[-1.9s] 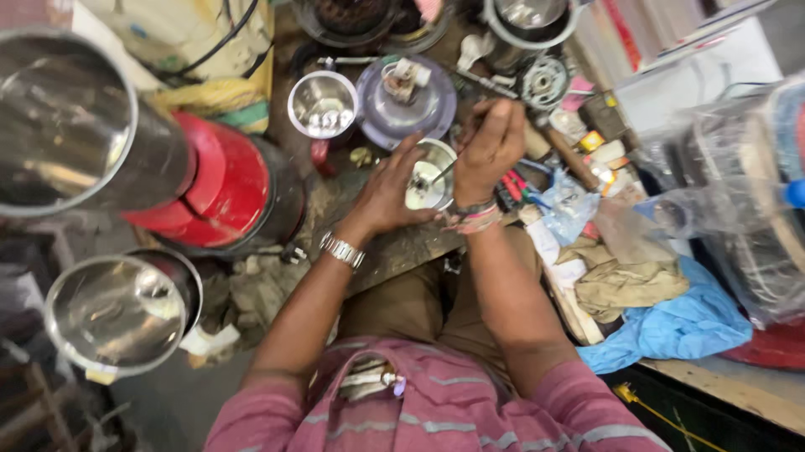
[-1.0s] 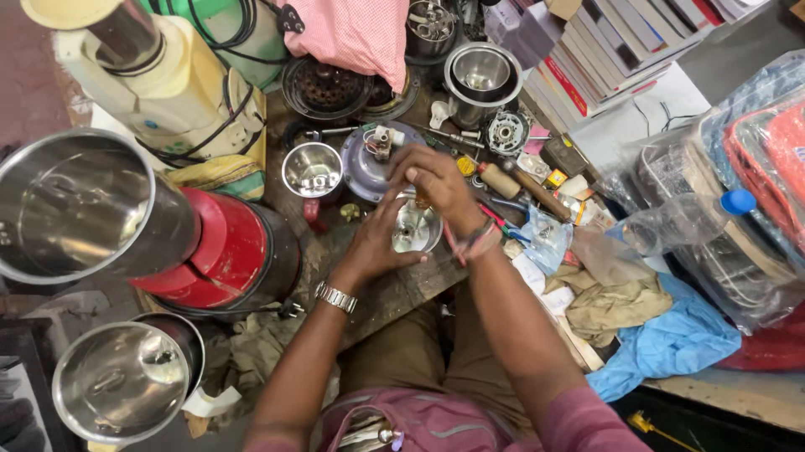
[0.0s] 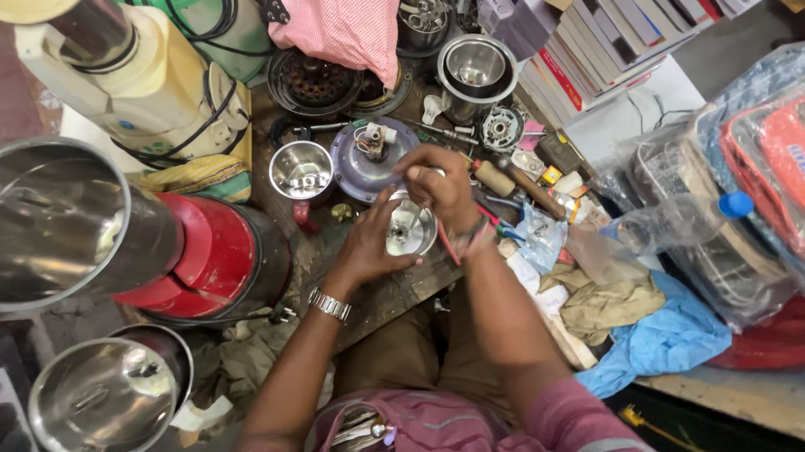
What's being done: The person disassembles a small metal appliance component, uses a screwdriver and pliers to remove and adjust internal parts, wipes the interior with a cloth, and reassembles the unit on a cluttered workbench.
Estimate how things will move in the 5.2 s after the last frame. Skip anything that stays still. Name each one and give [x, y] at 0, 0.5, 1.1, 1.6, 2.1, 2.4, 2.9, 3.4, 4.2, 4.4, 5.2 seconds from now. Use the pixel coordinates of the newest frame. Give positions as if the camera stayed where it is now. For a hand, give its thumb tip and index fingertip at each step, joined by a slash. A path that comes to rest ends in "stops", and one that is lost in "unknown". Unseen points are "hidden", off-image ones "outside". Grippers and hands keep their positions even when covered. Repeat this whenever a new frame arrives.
orange-handled screwdriver: [421, 206] [417, 210] [401, 196] [398, 199] [393, 195] [390, 192] hidden hidden hidden [406, 204] [408, 210]
left hand: [417, 262]/[396, 196] [414, 258]/[385, 185] [411, 258]/[394, 201] [413, 256]/[395, 203] [410, 259]/[390, 196] [414, 259]/[391, 196] [412, 255]/[378, 180] [404, 253]/[390, 177] [422, 276]/[411, 204] [423, 277]/[399, 198] [422, 275]/[401, 207]
right hand: [415, 171]/[401, 170] [418, 162]/[407, 170] [409, 154]/[397, 162] [403, 165]/[388, 181] [424, 139]/[405, 148] [380, 167]/[369, 174] [396, 147]/[385, 159] [414, 140]/[412, 126] [439, 178]/[428, 173] [401, 195]/[388, 188] [426, 200]/[399, 207]

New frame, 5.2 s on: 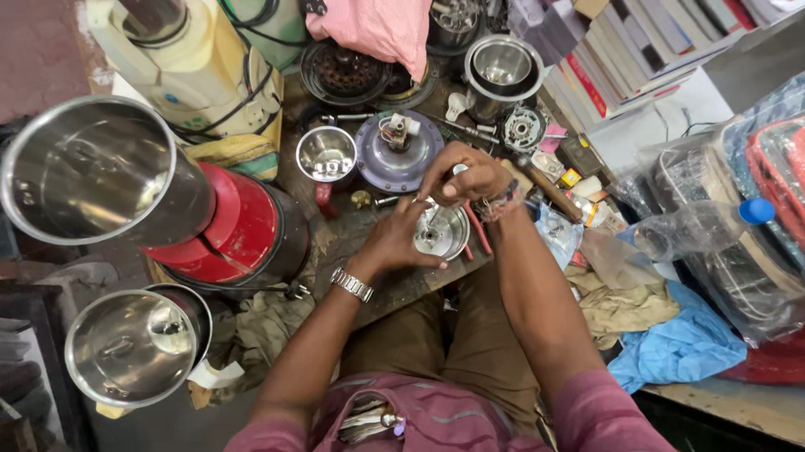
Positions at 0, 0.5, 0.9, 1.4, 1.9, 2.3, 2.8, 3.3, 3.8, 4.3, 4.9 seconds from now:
right hand: [458, 192]/[429, 197] [441, 172]/[427, 181] [444, 167]/[438, 154] [450, 173]/[428, 179] [433, 154]/[427, 166] [444, 156]/[426, 160] [438, 173]/[415, 176] [453, 152]/[440, 162] [481, 159]/[461, 163] [453, 191]/[430, 190] [447, 185]/[430, 190]

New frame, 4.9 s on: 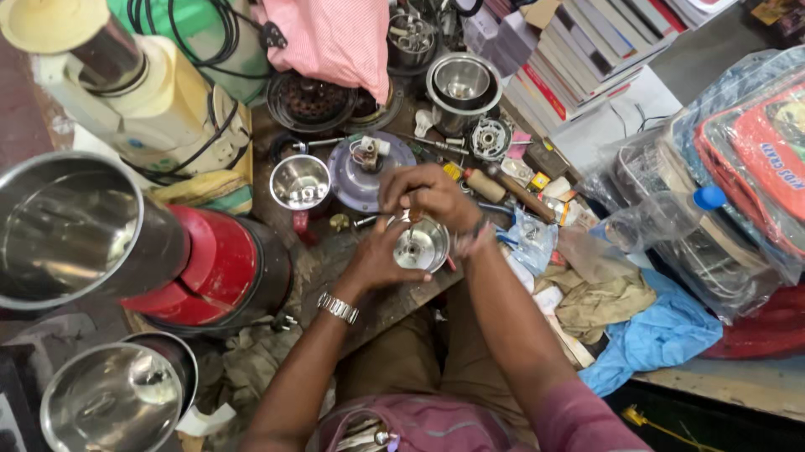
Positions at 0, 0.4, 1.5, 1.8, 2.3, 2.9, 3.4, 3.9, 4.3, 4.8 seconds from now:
orange-handled screwdriver: [414, 216] [417, 215] [426, 211] [416, 226] [407, 229] [398, 233] [409, 221] [406, 234] [412, 226] [408, 234]
left hand: [427, 282]/[413, 222] [423, 280]/[411, 223] [408, 287]/[401, 231] [400, 283]/[402, 233] [398, 281]/[398, 238] [414, 286]/[398, 228] [421, 283]/[405, 236] [419, 280]/[408, 234] [420, 279]/[406, 236] [426, 281]/[413, 233]
right hand: [408, 203]/[394, 209] [420, 180]/[408, 177] [440, 172]/[431, 174] [417, 194]/[412, 206] [403, 199]/[399, 211] [388, 225]/[372, 236] [411, 206]/[394, 214] [400, 214]/[390, 220] [420, 193]/[401, 192] [422, 224]/[415, 239]

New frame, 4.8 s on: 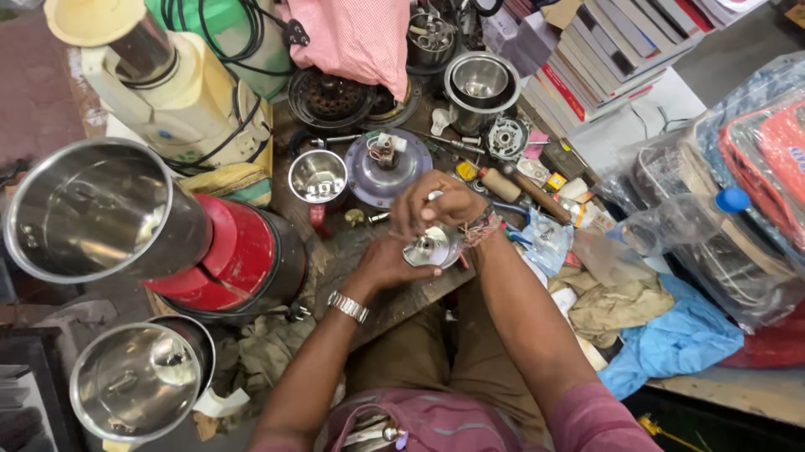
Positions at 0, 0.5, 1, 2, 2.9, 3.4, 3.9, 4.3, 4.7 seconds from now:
small steel mixer jar with red base and handle: [431, 242] [424, 235] [416, 237] [421, 239] [424, 229] [418, 233] [417, 230] [419, 229] [424, 237]
orange-handled screwdriver: [424, 222] [422, 212] [420, 211] [417, 208] [456, 219] [444, 234] [441, 233] [442, 233] [424, 227]
left hand: [438, 272]/[427, 224] [433, 266]/[420, 225] [426, 269]/[418, 224] [431, 267]/[415, 225] [430, 268]/[414, 227] [434, 272]/[409, 228] [434, 269]/[408, 226] [436, 268]/[411, 224] [435, 268]/[414, 233]
right hand: [439, 213]/[431, 228] [419, 181]/[407, 192] [435, 182]/[420, 193] [411, 179]/[400, 195] [491, 183]/[476, 193] [464, 208]/[453, 218] [459, 209]/[447, 217] [460, 212]/[447, 218] [439, 225]/[420, 235]

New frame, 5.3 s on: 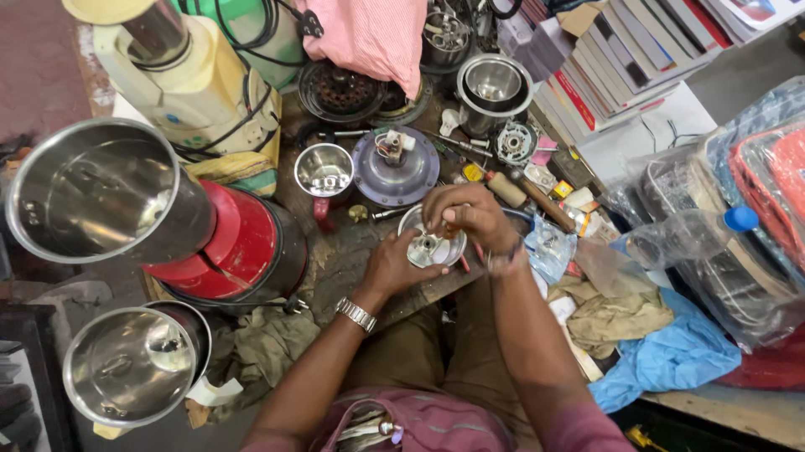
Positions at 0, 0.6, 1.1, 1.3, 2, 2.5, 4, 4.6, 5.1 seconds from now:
orange-handled screwdriver: [445, 231] [436, 233] [444, 232] [440, 233] [441, 236] [444, 228] [437, 222] [513, 227] [581, 231]
right hand: [450, 217]/[436, 230] [441, 201]/[428, 211] [463, 214]/[453, 213] [447, 204]/[432, 213] [458, 211]/[440, 209] [455, 206]/[437, 207] [444, 206]/[436, 217] [450, 197]/[467, 193] [597, 258]/[615, 239]

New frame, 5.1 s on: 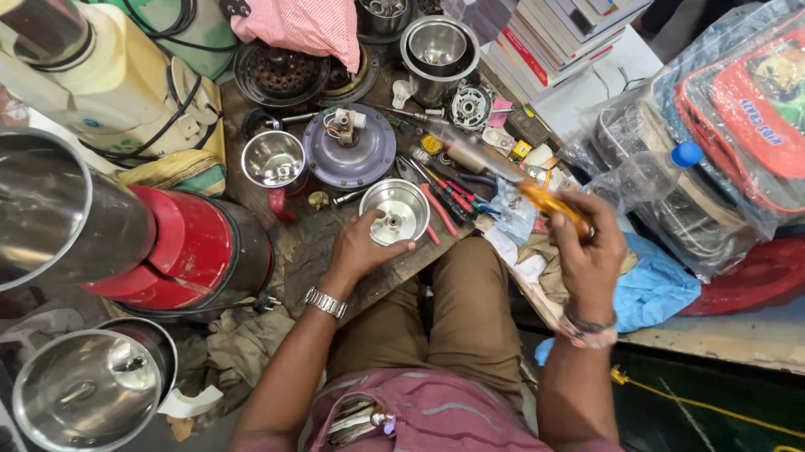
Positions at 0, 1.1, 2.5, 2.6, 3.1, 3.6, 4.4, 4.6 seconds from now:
small steel mixer jar with red base and handle: [394, 212] [370, 206] [357, 208] [357, 207] [352, 204] [381, 217] [390, 222] [390, 222]
orange-handled screwdriver: [528, 188] [504, 181] stops
left hand: [411, 247]/[381, 215] [371, 233]/[360, 230] [311, 219]/[350, 224] [310, 216]/[347, 223] [302, 210]/[333, 217] [384, 256]/[365, 244] [344, 236]/[336, 227] [340, 230]/[338, 225]
right hand: [548, 213]/[563, 192] [443, 242]/[455, 212] [376, 255]/[389, 247] [380, 254]/[394, 252] [381, 275]/[382, 246] [429, 249]/[425, 240] stops

